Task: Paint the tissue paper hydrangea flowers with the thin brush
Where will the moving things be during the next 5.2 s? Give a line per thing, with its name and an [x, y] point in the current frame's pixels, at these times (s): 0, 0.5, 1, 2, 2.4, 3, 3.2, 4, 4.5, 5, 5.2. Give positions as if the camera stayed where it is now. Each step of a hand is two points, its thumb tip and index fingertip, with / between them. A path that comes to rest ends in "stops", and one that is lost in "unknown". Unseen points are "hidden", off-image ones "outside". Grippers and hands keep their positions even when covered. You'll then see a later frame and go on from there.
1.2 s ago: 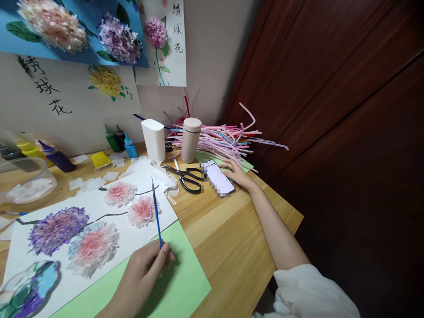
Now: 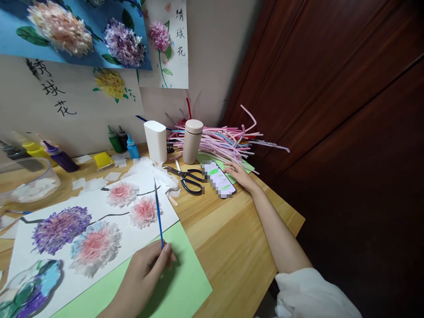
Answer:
thin blue paintbrush: [158, 213] [158, 213] [159, 213] [159, 214] [160, 214] [159, 213] [159, 214] [159, 213] [160, 212] [150, 221] [131, 243]
right hand: [226, 169]/[223, 166] [221, 174]/[221, 167] [227, 165]/[220, 170] [226, 167]/[219, 175] [227, 170]/[224, 181] [227, 174]/[222, 170] [229, 195]/[223, 165] [222, 169]/[221, 161] [226, 164]/[223, 158] [158, 255]/[134, 260] [140, 246]/[119, 250]

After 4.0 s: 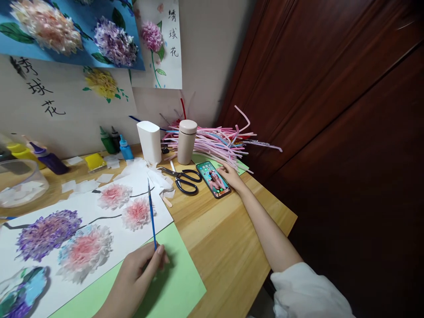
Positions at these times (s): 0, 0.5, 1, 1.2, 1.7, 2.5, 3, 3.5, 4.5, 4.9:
thin blue paintbrush: [152, 215] [153, 213] [142, 222] [122, 246] [32, 302] [121, 235] [116, 242] [113, 244] [107, 254] [107, 256]
left hand: [165, 249]/[165, 269] [165, 248]/[166, 268] [154, 262]/[163, 281] [140, 283]/[148, 296] outside [93, 316]/outside stops
right hand: [217, 169]/[215, 161] [220, 164]/[217, 158] [150, 257]/[124, 263] [131, 249]/[109, 253] [36, 298]/[30, 315] [126, 234]/[118, 239] [117, 241]/[107, 247] [116, 243]/[104, 249] [111, 255]/[93, 264] [110, 257]/[94, 265]

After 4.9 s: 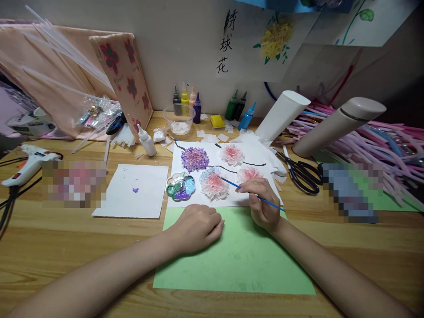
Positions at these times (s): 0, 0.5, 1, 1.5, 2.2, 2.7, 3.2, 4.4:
thin blue paintbrush: [249, 193] [252, 190] [254, 184] [249, 192] [248, 190] [253, 182] [252, 182] [230, 200]
right hand: [249, 195]/[239, 193] [253, 192]/[242, 190] [258, 185]/[245, 186] [250, 196]/[239, 191] [249, 192]/[238, 190] [259, 183]/[247, 186] [257, 182]/[245, 184] [236, 204]/[224, 200]

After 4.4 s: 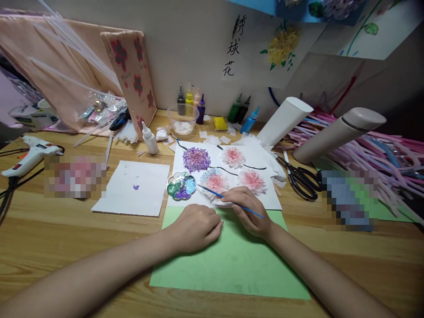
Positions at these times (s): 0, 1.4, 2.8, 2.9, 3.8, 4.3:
thin blue paintbrush: [231, 201] [255, 190] [227, 201] [225, 203] [255, 187] [255, 187]
right hand: [236, 205]/[225, 201] [258, 189]/[245, 191] [231, 211]/[217, 202] [231, 212]/[217, 203] [256, 185]/[249, 188] [255, 186]/[248, 188]

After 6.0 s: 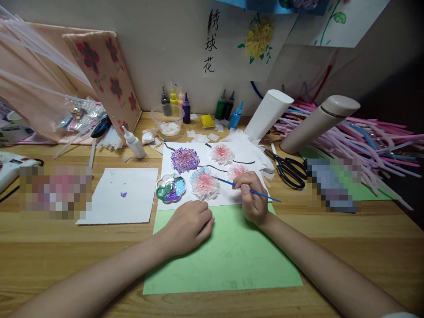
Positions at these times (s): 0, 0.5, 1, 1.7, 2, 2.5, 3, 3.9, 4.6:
thin blue paintbrush: [245, 188] [216, 207] [213, 204] [248, 177] [243, 177] [244, 178] [237, 184] [210, 206] [245, 181]
right hand: [244, 186]/[237, 189] [216, 210]/[208, 208] [215, 207]/[205, 202] [249, 175]/[241, 177] [246, 177]/[238, 179] [245, 179]/[238, 181] [238, 184]/[231, 184] [214, 211]/[202, 204] [248, 181]/[238, 183]

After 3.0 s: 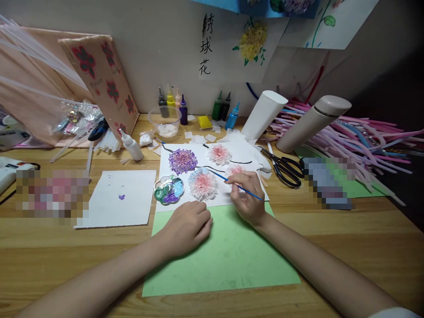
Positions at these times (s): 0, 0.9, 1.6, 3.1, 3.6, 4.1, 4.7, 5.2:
thin blue paintbrush: [234, 184] [208, 207] [242, 181] [238, 177] [211, 205] [234, 179] [233, 177] [238, 177]
right hand: [235, 185]/[228, 184] [212, 211]/[200, 205] [245, 181]/[235, 183] [242, 180]/[231, 180] [215, 207]/[202, 204] [239, 182]/[227, 179] [237, 179]/[225, 177] [243, 179]/[231, 176]

